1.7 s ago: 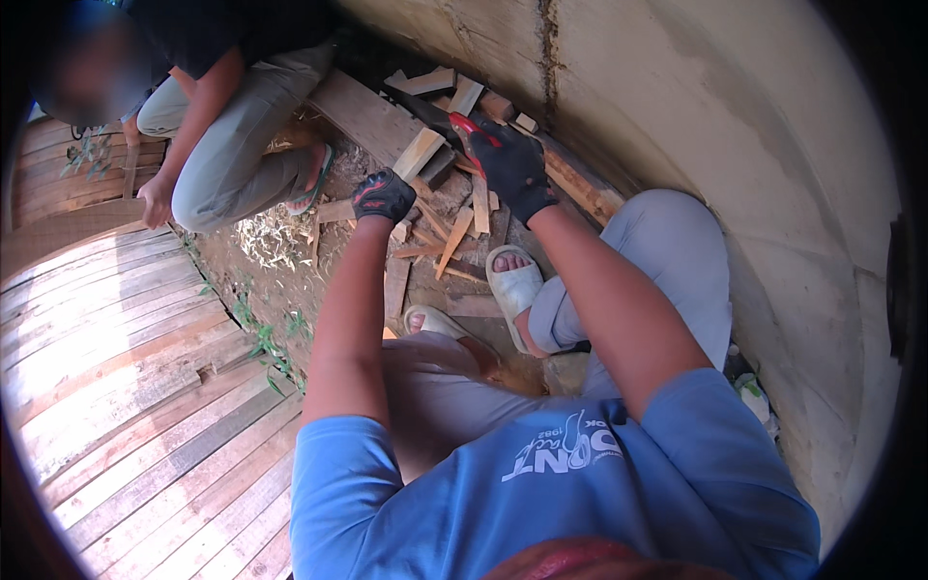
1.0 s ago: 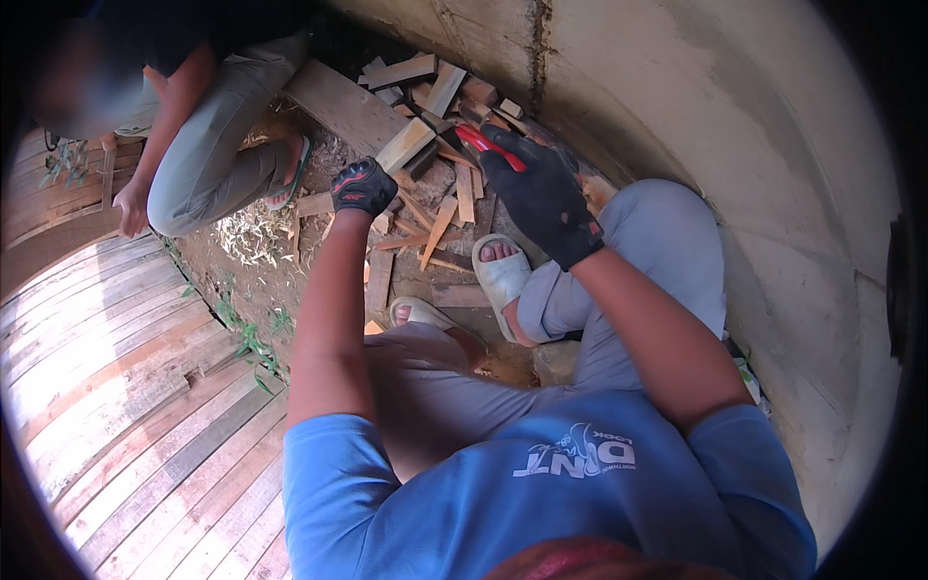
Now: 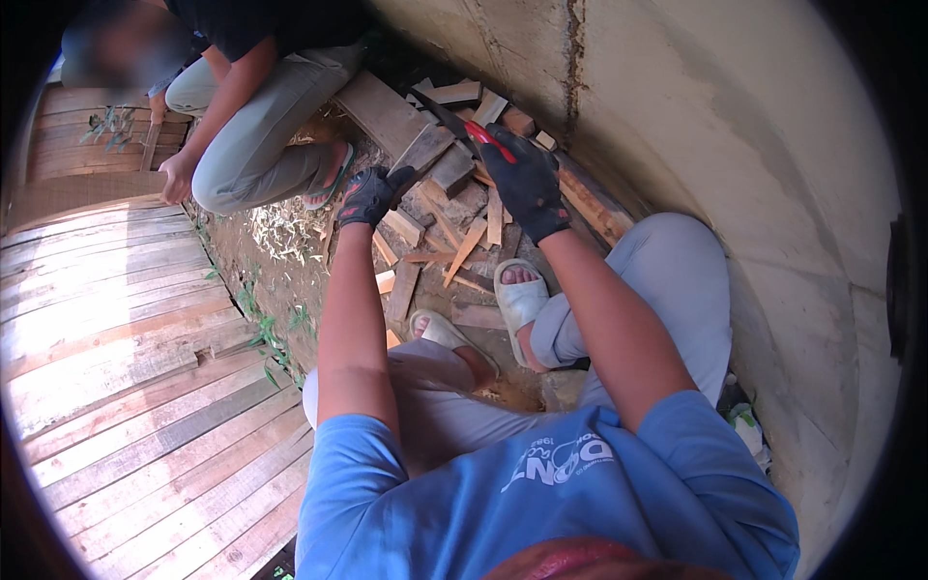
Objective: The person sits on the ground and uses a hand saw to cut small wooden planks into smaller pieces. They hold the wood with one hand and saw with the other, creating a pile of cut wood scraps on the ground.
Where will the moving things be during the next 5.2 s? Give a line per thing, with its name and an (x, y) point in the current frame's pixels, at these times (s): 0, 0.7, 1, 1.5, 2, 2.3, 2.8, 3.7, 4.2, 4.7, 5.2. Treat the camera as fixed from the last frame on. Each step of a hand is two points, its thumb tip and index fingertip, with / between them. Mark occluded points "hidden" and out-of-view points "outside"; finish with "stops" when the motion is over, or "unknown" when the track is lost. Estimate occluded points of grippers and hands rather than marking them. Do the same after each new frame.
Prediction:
hand saw with red handle: (464, 126) (452, 117) (448, 119) (447, 114) (440, 109) (438, 113) (468, 156) (453, 114) (468, 147) (537, 276) (621, 276)
long tapered grey plank: (410, 162) (397, 174) (398, 177) (395, 184) (395, 187) (394, 185) (392, 185) (398, 183) (396, 178) (398, 191) hidden
left hand: (413, 171)/(390, 191) (428, 166)/(418, 150) (443, 171)/(427, 156) (456, 150)/(442, 144) (458, 149)/(442, 144) (461, 150)/(442, 145) (460, 147)/(436, 139) (459, 144)/(445, 142) (471, 153)/(448, 142) (459, 143)/(433, 135) (457, 164)/(439, 184)
right hand: (487, 146)/(491, 129) (475, 134)/(485, 117) (477, 134)/(484, 121) (475, 125)/(483, 110) (470, 118)/(475, 104) (468, 123)/(472, 110) (503, 179)/(507, 162) (478, 122)/(488, 109) (489, 155)/(494, 141) (581, 325)/(587, 290) (686, 359)/(692, 316)

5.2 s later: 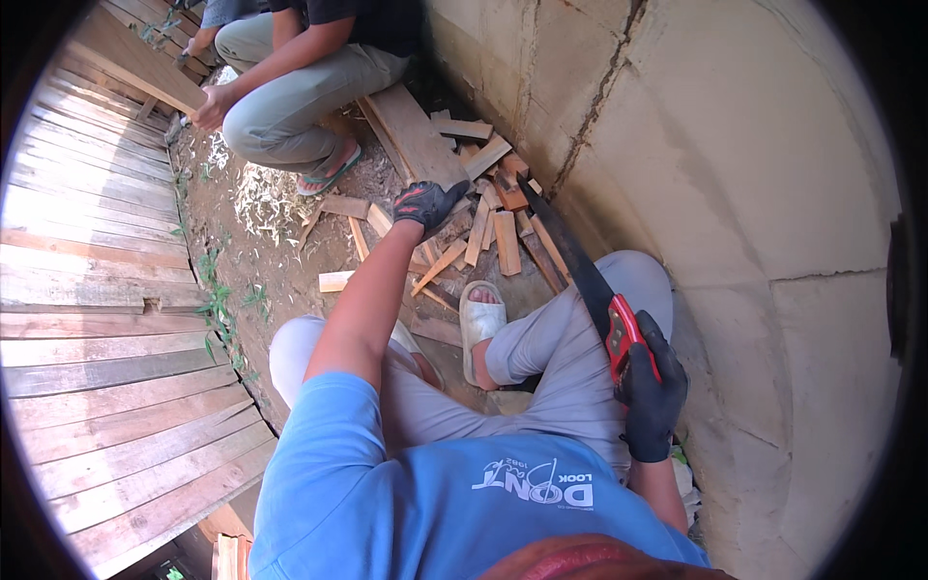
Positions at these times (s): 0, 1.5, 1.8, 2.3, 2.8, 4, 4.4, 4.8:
hand saw with red handle: (592, 283) (576, 299) (566, 307) (606, 312) (575, 309) (592, 241) (547, 187) (520, 187)
short orange wood slat: hidden (357, 341) (357, 341) (357, 341) (354, 341) (381, 284) (391, 283) (382, 278)
left hand: (463, 182)/(438, 198) (266, 363)/(279, 365) (362, 368)/(367, 376) (372, 361)/(360, 367) (377, 347)/(374, 363) (371, 312)/(357, 303) (384, 292)/(368, 279) (378, 288)/(367, 279)
right hand: (640, 351)/(644, 321) (656, 352)/(654, 307) (645, 360)/(646, 310) (665, 367)/(674, 330) (643, 364)/(645, 325) (668, 309)/(672, 275) (606, 210)/(603, 190) (559, 204)/(557, 187)

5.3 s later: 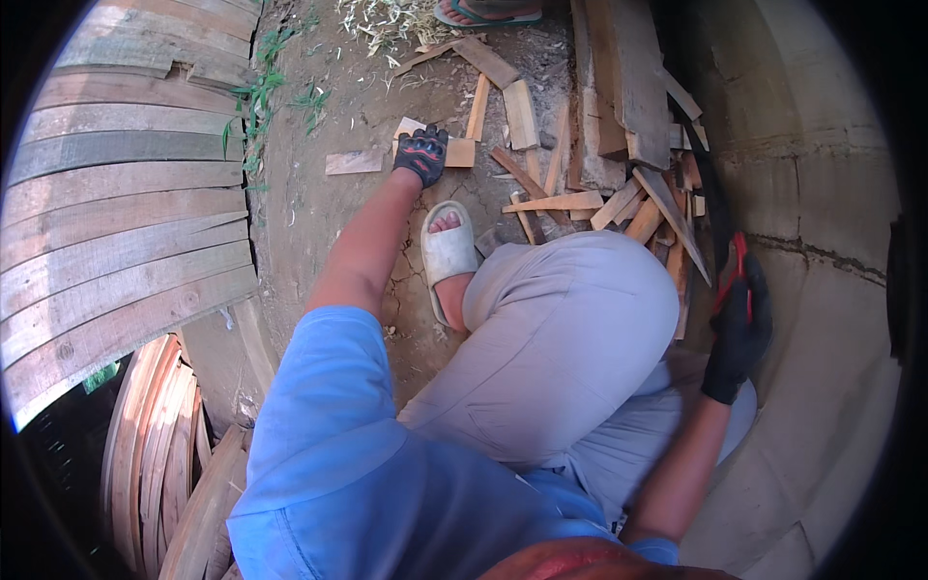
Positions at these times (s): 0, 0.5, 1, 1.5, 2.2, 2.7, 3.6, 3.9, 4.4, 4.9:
short orange wood slat: (448, 151) (441, 149) (444, 150) (412, 160) (403, 174) (406, 174) (406, 174) hidden hidden hidden
short grey-brown wood slat: hidden hidden (451, 163) (425, 168) (414, 180) (414, 180) hidden hidden hidden hidden
short pinkish-grey wood slat: (354, 162) (354, 162) (354, 162) (354, 162) (354, 162) (366, 160) (393, 158) (403, 163) (405, 169) hidden
left hand: (438, 151)/(438, 137) (429, 147)/(443, 133) (435, 164)/(433, 142) (421, 187)/(399, 159) (414, 164)/(390, 153) (355, 173)/(352, 162) (410, 181)/(385, 160) (409, 184)/(388, 161) (431, 164)/(397, 134) (499, 73)/(506, 61)
right hand: (743, 283)/(750, 260) (739, 285)/(747, 262) (738, 282)/(746, 257) (740, 281)/(749, 258) (737, 283)/(746, 261) (739, 284)/(750, 260) (732, 283)/(740, 260) (726, 279)/(735, 256) stops

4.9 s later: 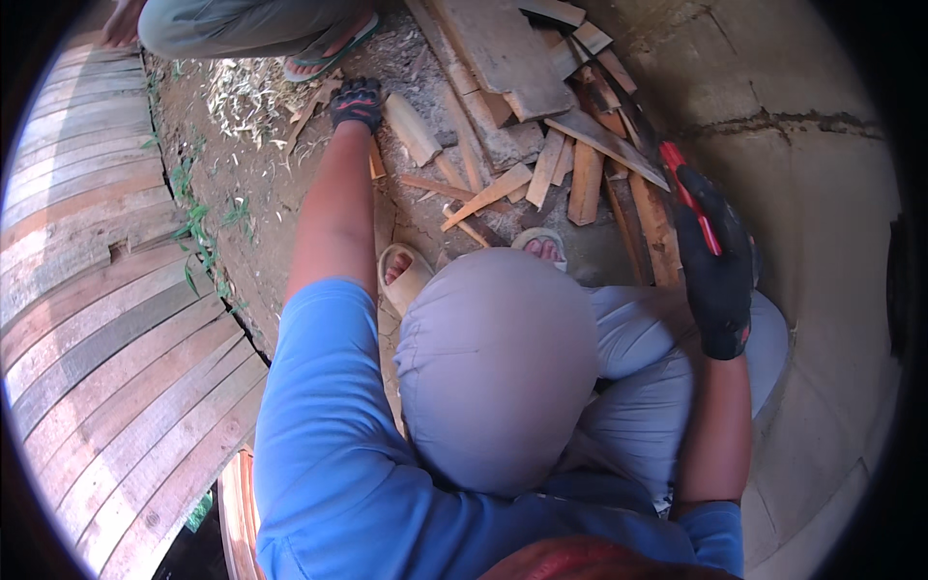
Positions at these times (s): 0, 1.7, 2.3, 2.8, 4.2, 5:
hand saw with red handle: (661, 149) (654, 141) (690, 145) (717, 140) (723, 139) (696, 122)
short brown wood slat: (345, 93) (335, 234) (350, 241) (350, 241) hidden hidden
left hand: (371, 96)/(372, 80) (345, 219)/(321, 214) (547, 199)/(557, 178) (569, 221)/(583, 213) outside outside
right hand: (684, 210)/(685, 172) (687, 207)/(689, 170) (725, 193)/(727, 166) (755, 200)/(747, 170) (723, 219)/(742, 179) (710, 228)/(727, 180)

